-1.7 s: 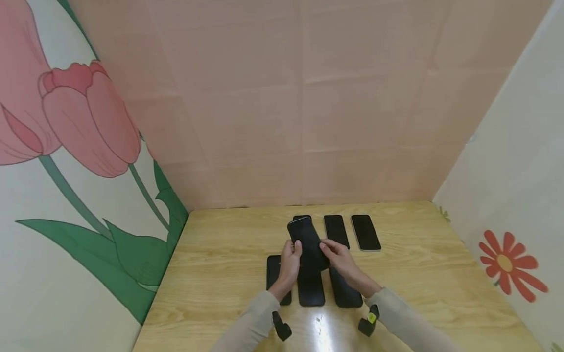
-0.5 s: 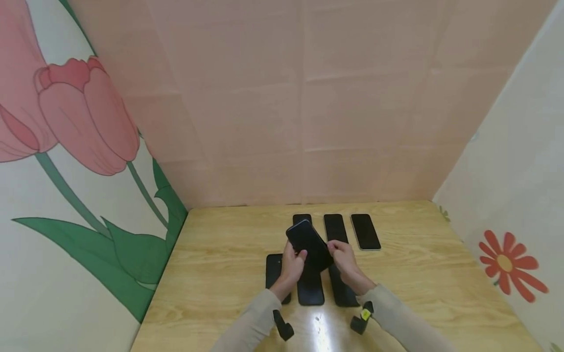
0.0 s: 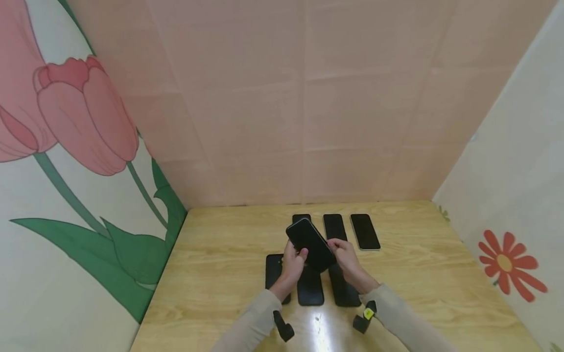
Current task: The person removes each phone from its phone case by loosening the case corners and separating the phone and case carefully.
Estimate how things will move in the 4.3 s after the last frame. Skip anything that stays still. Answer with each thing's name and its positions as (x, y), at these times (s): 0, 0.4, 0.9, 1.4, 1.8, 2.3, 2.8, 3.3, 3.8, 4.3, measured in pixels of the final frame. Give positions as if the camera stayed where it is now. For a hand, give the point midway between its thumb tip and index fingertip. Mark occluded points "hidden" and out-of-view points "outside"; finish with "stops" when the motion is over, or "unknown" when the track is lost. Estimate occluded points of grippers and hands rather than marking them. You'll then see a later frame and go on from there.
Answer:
black phone case: (311, 247) (308, 249) (309, 250) (307, 254) stops
left hand: (315, 241) (313, 248) (314, 247) (313, 250) stops
right hand: (338, 246) (334, 251) (334, 249) (332, 254) (330, 259) (328, 260) (328, 258) (328, 260) (331, 263) (333, 261)

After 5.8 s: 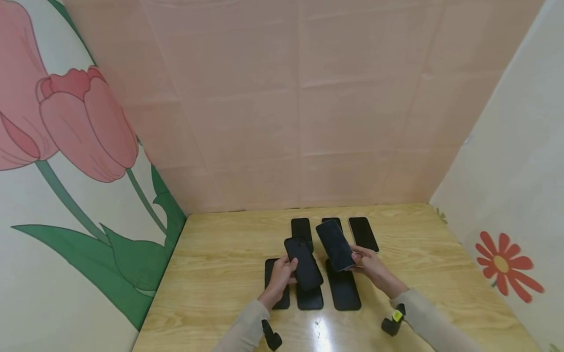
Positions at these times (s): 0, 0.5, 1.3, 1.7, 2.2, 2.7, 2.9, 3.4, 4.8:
black smartphone: (336, 245) (349, 241) (374, 231) (384, 228) (389, 233) stops
black phone case: (303, 264) (303, 264) (306, 265) (307, 266) (307, 266) (307, 267) (307, 267) (307, 268) (324, 271)
left hand: (309, 259) (309, 259) (310, 260) (311, 261) (312, 261) (311, 263) (311, 263) (311, 264) (331, 266)
right hand: (361, 253) (375, 248) (400, 238) (410, 236) (413, 238) (415, 240) (417, 239) (418, 239) (413, 243)

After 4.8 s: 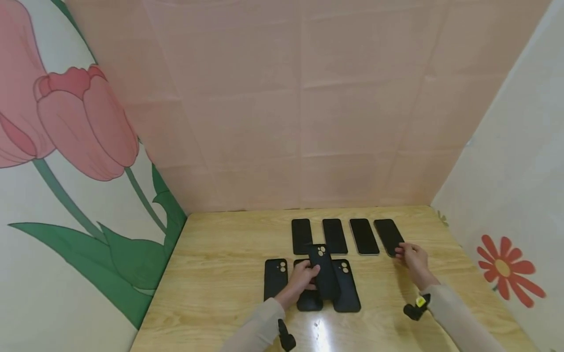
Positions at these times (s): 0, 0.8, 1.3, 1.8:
black phone case: (324, 272) (353, 281) (363, 285) (372, 285)
left hand: (331, 267) (358, 275) (367, 277) (373, 277)
right hand: (413, 245) (422, 245) (429, 247) (427, 248)

